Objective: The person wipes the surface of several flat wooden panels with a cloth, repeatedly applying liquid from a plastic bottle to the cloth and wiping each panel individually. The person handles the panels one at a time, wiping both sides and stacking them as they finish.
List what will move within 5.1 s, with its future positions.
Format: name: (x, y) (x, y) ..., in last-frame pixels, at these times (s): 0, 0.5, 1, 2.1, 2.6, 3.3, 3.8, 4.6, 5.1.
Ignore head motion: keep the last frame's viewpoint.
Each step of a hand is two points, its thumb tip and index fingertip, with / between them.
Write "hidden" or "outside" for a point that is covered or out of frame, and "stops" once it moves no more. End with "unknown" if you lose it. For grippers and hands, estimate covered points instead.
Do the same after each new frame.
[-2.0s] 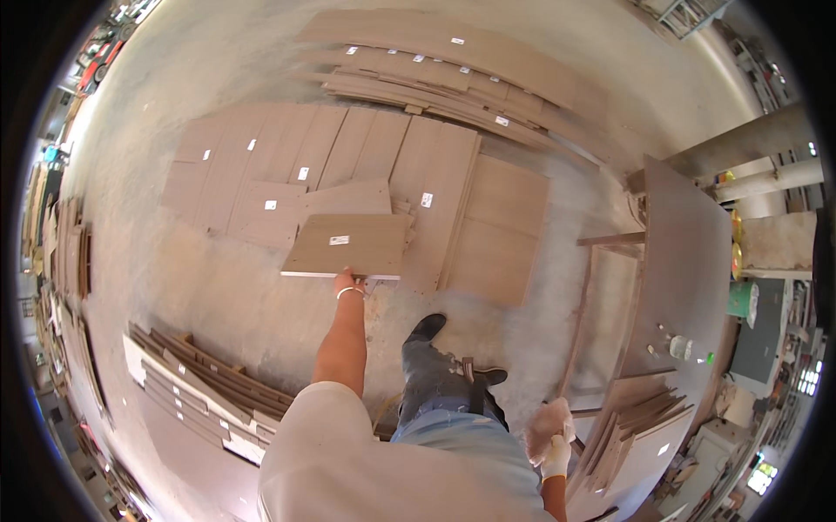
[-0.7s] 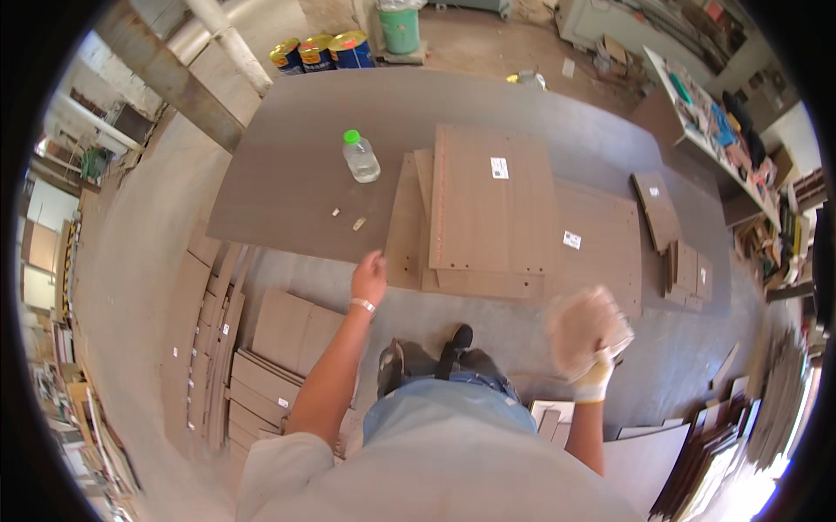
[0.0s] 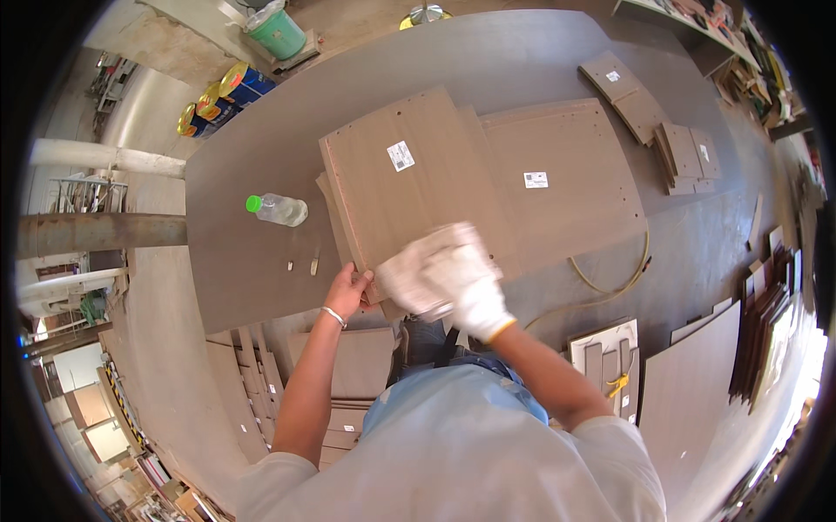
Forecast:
pinkish wiping cloth: (426, 269) (479, 240) (460, 165) (359, 142) (438, 91) (397, 116) (330, 169) (391, 331) (552, 252)
left hand: (370, 272)/(368, 274) (373, 285)/(367, 281) (437, 250)/(430, 219) (452, 253)/(447, 226) (450, 256)/(445, 224) (452, 255)/(448, 224) (453, 245)/(446, 213) (408, 228)/(415, 202) (407, 230)/(412, 201)
right hand: (442, 290)/(434, 277) (483, 267)/(484, 240) (465, 189)/(466, 160) (366, 142)/(357, 131) (438, 102)/(438, 84) (395, 127)/(394, 112) (346, 180)/(333, 171) (406, 336)/(383, 330) (563, 272)/(560, 249)

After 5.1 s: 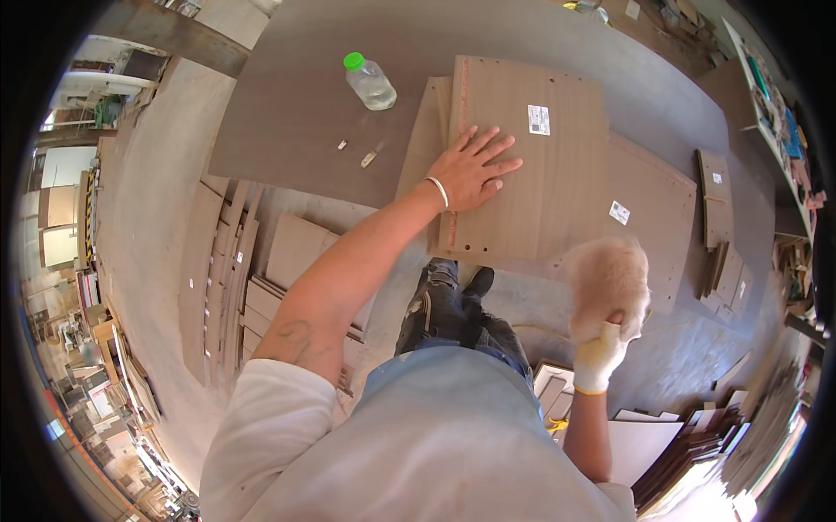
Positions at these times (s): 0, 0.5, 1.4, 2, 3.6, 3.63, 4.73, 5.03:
pinkish wiping cloth: (607, 287) (541, 253) (595, 324) (578, 332) (514, 197) (509, 189) (480, 160) (530, 237)
clear plastic bottle with green cap: (370, 82) (370, 82) (370, 82) (370, 82) (429, 73) (427, 71) (369, 91) (369, 89)
square brown wooden panel with groove and label: (529, 159) (523, 162) (459, 94) (558, 201) (496, 125) stops
left hand: (498, 182)/(520, 160) (486, 179)/(509, 156) (381, 71)/(371, 71) (478, 270)/(519, 243) (422, 87)/(428, 68) (422, 82)/(430, 65) (384, 109)/(377, 88) (398, 138)/(398, 129)
right hand: (609, 311)/(613, 289) (541, 279)/(542, 258) (597, 336)/(610, 322) (581, 346)/(590, 335) (530, 209)/(520, 193) (529, 200)/(517, 184) (519, 182)/(502, 162) (556, 270)/(549, 245)

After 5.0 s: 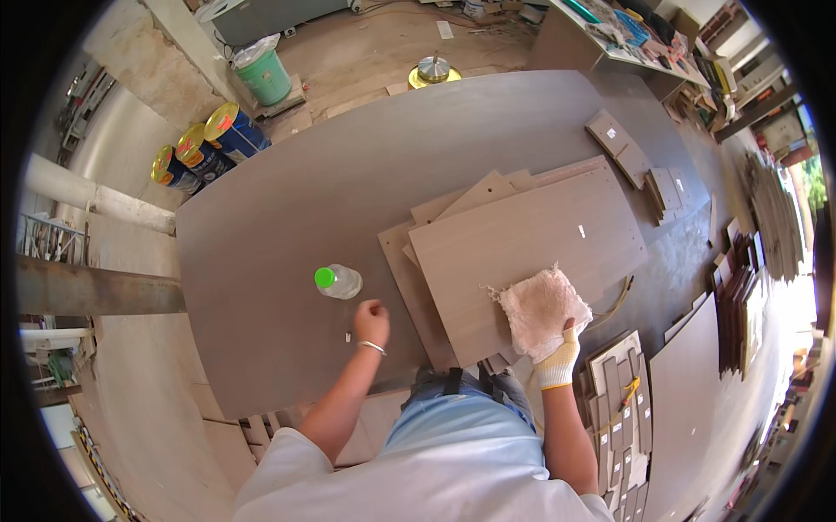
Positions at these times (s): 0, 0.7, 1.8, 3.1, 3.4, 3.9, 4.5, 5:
pinkish wiping cloth: (542, 311) (531, 318) (556, 295) (549, 292) (549, 292) (551, 291) (561, 297) (614, 311)
square brown wooden panel with groove and label: (496, 271) (511, 269) (500, 276) (502, 267) (500, 268) (500, 269) (507, 276) (505, 254)
small scraper blade: (385, 329) (385, 329) (388, 321) (441, 280) (452, 259) (439, 288) (385, 316) (399, 310)
left hand: (386, 304)/(380, 296) (453, 220)/(451, 222) (392, 334)/(382, 331) (431, 272)/(429, 273) (440, 254)/(440, 255) (428, 285)/(425, 287) (379, 329)/(379, 318) (504, 298)/(498, 266)
right hand: (577, 319)/(556, 304) (563, 323)/(539, 309) (585, 295)/(567, 287) (575, 293)/(559, 286) (577, 292)/(560, 284) (578, 290)/(564, 283) (587, 295)/(570, 291) (595, 330)/(596, 315)

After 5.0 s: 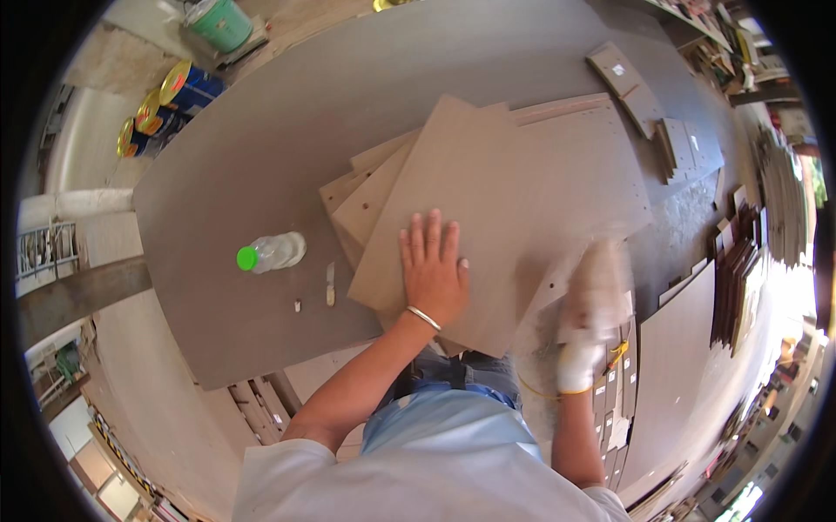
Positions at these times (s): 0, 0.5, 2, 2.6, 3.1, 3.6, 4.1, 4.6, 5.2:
pinkish wiping cloth: (598, 290) (549, 156) (546, 250) (556, 201) (567, 188) (559, 186) (467, 355) (495, 112) (419, 171)
square brown wooden panel with groove and label: (451, 222) (448, 224) (460, 224) (452, 223) (454, 223) (451, 226) (462, 220) (455, 237) (463, 239)
left hand: (460, 266)/(452, 226) (449, 260)/(439, 221) (441, 263)/(435, 220) (435, 260)/(431, 216) (436, 257)/(433, 213) (433, 256)/(430, 212) (443, 251)/(436, 210) (460, 251)/(452, 212) (479, 250)/(474, 211)
right hand: (572, 311)/(576, 290) (551, 178)/(559, 155) (535, 260)/(538, 234) (555, 224)/(571, 191) (564, 225)/(568, 198) (571, 209)/(565, 194) (484, 369)/(474, 358) (499, 141)/(501, 113) (453, 164)/(429, 142)

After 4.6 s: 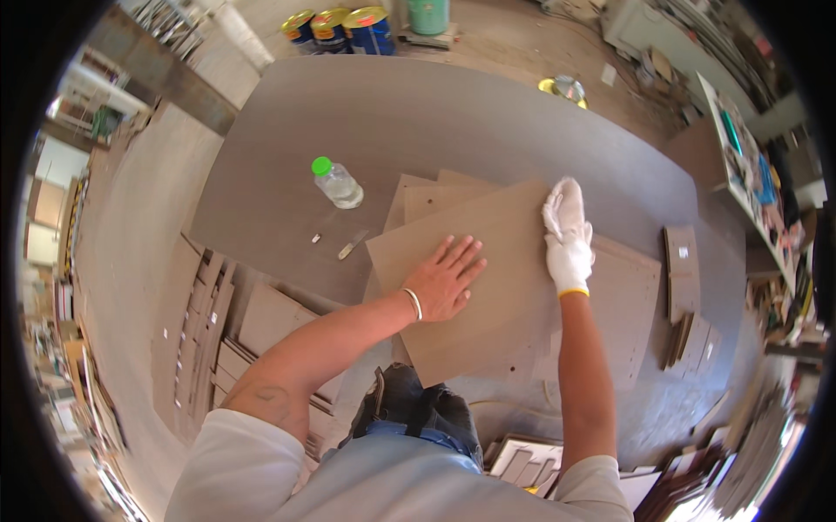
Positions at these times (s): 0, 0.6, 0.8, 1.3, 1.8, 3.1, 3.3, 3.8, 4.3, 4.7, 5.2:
pinkish wiping cloth: (564, 213) (480, 214) (569, 205) (425, 209) (398, 235) (433, 200) (482, 207) (462, 210) (378, 261) (400, 252) (400, 304)
square brown wooden panel with groove and label: (470, 278) (474, 285) (478, 284) (470, 306) (475, 313) (474, 297) (462, 290) (469, 289) (475, 283) stops
left hand: (466, 291)/(482, 258) (480, 301)/(498, 270) (498, 314)/(497, 278) (503, 327)/(511, 292) (500, 317)/(507, 286) (502, 320)/(513, 292) (496, 320)/(508, 289) (494, 321)/(503, 293) (499, 330)/(507, 300) (498, 324)/(507, 291) (501, 319)/(507, 280)
right hand: (553, 235)/(568, 217) (508, 226)/(502, 199) (546, 220)/(547, 198) (426, 238)/(425, 215) (408, 258)/(397, 253) (449, 222)/(445, 201) (484, 226)/(474, 211) (476, 232)/(462, 213) (396, 280)/(389, 273) (410, 296)/(395, 293) (420, 297)/(397, 297)

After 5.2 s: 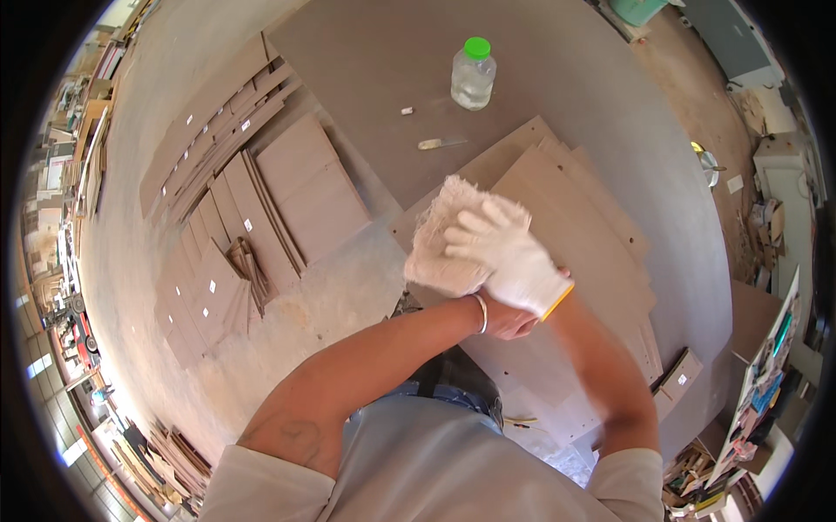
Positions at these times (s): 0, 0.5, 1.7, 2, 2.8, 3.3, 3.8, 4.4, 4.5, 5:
pinkish wiping cloth: (457, 238) (408, 261) (624, 249) (651, 274) (409, 274) (535, 363) (411, 290) (578, 364) (577, 366) (558, 387)
square brown wooden panel with groove and label: (536, 268) (543, 268) (526, 269) (533, 271) (540, 278) (534, 274) (542, 273) (548, 279) (545, 270) (531, 285)
left hand: (533, 319)/(566, 292) (531, 323)/(560, 297) (520, 319)/(553, 301) (526, 319)/(557, 299) (556, 209)/(584, 184) (555, 208)/(583, 181) (543, 213)/(575, 189) (546, 214)/(573, 183) (541, 205)/(559, 167) (485, 350)/(520, 326)
right hand: (482, 246)/(460, 229) (416, 280)/(405, 272) (606, 267)/(620, 246) (640, 288)/(655, 285) (387, 306)/(400, 279) (541, 377)/(552, 348) (396, 325)/(406, 292) (552, 385)/(576, 367) (551, 394)/(577, 374) (564, 404)/(569, 388)

